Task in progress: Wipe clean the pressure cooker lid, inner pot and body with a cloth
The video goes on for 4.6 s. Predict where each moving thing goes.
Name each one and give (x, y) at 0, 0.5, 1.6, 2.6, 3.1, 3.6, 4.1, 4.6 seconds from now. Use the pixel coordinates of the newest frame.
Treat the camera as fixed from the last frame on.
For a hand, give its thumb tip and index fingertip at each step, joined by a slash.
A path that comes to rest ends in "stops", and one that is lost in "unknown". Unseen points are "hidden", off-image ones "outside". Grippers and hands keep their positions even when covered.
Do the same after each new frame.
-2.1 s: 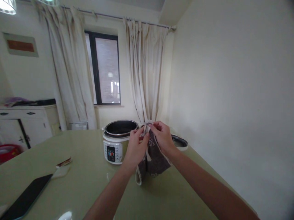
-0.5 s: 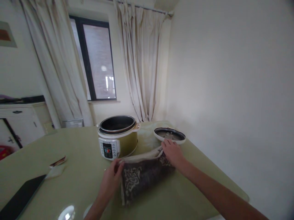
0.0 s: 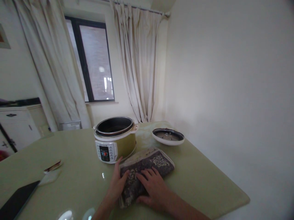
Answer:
gray-purple patterned cloth: (146, 170) (150, 169) (148, 158) (115, 138) (144, 142) (152, 155) (156, 152) hidden
black inner pot with copper-colored outside: (115, 127) (115, 127) (115, 127) (115, 127) (115, 127) (119, 124) (154, 104) (155, 157)
left hand: (125, 168)/(120, 157) (132, 150)/(131, 142) (122, 134)/(117, 139) (106, 139)/(108, 139) (115, 135)/(114, 137) (123, 129)/(117, 134) (141, 131)/(133, 135) (159, 176)/(153, 184)
right hand: (136, 208)/(135, 176) (170, 147)/(164, 147) (152, 163)/(150, 156) (110, 142)/(117, 134) (143, 149)/(145, 141) (155, 151)/(157, 150) (162, 149)/(163, 148) unknown

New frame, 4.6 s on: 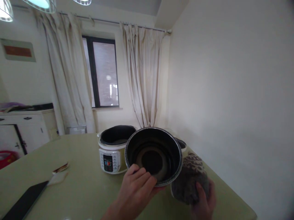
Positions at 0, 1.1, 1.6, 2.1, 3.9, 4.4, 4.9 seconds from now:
gray-purple patterned cloth: hidden (164, 180) (176, 184) (152, 199) (145, 193) (142, 189) (152, 174)
black inner pot with copper-colored outside: (153, 157) (146, 165) (149, 173) (144, 169) (148, 165) (148, 163) (148, 173)
left hand: (159, 179)/(153, 187) (157, 197)/(159, 174) (174, 196)/(171, 176) (144, 208)/(143, 190) (147, 197)/(139, 184) (139, 194)/(136, 184) (151, 173)/(153, 161)

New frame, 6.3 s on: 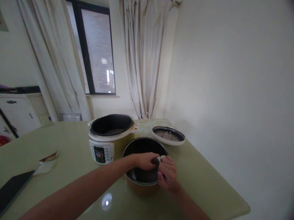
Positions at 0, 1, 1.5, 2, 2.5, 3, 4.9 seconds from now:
gray-purple patterned cloth: (154, 164) (151, 158) (156, 156) (154, 170) (154, 149) (160, 163) (163, 160)
black inner pot with copper-colored outside: (145, 167) (146, 168) (149, 167) (149, 164) (149, 161) (147, 159) (152, 159)
left hand: (156, 169)/(158, 167) (143, 162)/(152, 150) (147, 164)/(155, 149) (146, 175)/(156, 163) (149, 151)/(149, 140) (155, 165)/(159, 154) (159, 166)/(166, 154)
right hand: (159, 172)/(161, 177) (162, 163)/(168, 152) (164, 167)/(160, 161) unknown

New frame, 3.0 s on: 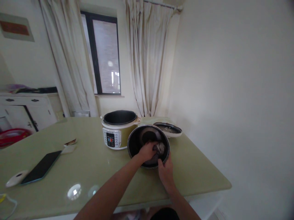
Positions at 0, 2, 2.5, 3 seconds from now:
gray-purple patterned cloth: (158, 150) (161, 147) (149, 151) (159, 146)
left hand: (154, 151)/(158, 143) (158, 151)/(163, 143) (147, 151)/(154, 146) (155, 137)/(154, 132)
right hand: (160, 158)/(164, 147) (160, 157)/(158, 160) (161, 156)/(161, 153) (158, 156)/(157, 154)

